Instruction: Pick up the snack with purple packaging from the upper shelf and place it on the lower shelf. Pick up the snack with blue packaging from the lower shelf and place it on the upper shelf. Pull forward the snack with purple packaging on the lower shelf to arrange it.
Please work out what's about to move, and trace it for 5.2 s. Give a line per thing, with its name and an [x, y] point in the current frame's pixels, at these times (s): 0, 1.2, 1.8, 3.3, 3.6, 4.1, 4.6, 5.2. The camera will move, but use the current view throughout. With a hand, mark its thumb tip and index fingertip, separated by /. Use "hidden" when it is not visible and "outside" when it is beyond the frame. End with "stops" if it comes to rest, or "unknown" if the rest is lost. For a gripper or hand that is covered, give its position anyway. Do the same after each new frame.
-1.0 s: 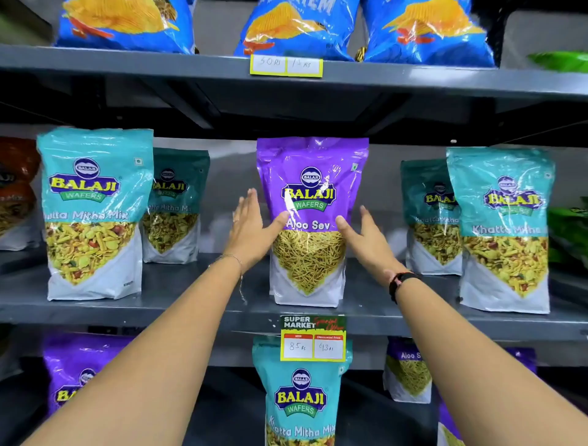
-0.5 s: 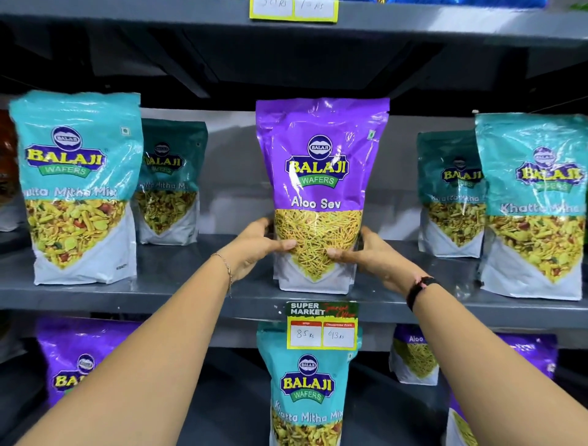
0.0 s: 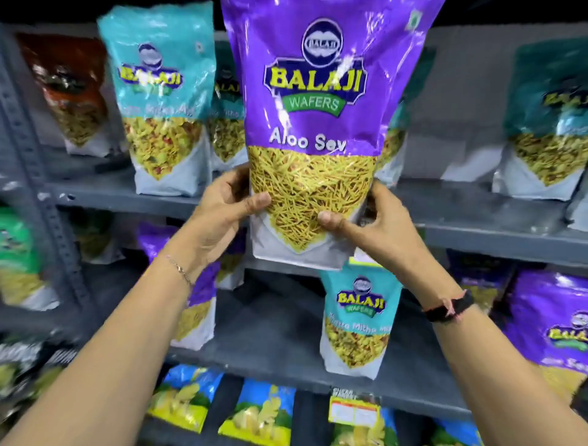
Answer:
purple Balaji Aloo Sev snack bag: [312, 129] [273, 292] [290, 294] [290, 294] [290, 294] [290, 294] [273, 294] [332, 304]
teal Balaji Khatta Mitha Mix snack bag: [358, 315] [358, 315] [358, 315] [449, 73] [410, 106] [394, 195] stops
left hand: [281, 200]/[274, 172] [256, 330]/[254, 306] [349, 338]/[327, 302] [421, 150]/[380, 109] [387, 154]/[360, 125] [306, 226]/[301, 205] [263, 341]/[243, 307] [312, 352]/[305, 325]
right hand: [314, 214]/[336, 180] [275, 339]/[297, 312] [371, 336]/[400, 310] [461, 147]/[479, 116] [422, 154]/[440, 132] [369, 264]/[373, 242] [282, 350]/[299, 314] [339, 354]/[348, 324]

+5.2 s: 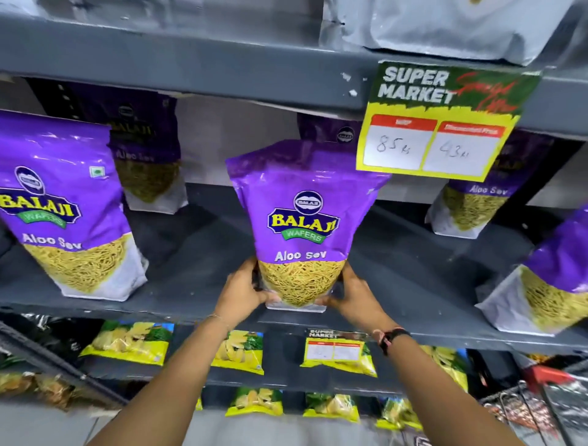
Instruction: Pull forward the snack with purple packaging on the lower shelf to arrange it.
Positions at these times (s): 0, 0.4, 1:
purple Balaji Aloo Sev snack bag: [303, 234] [345, 242] [342, 239]
left hand: [279, 297]/[268, 263] [321, 302]/[307, 265] [317, 304]/[302, 258]
right hand: [313, 297]/[325, 257] [352, 302]/[364, 260] [353, 302]/[369, 255]

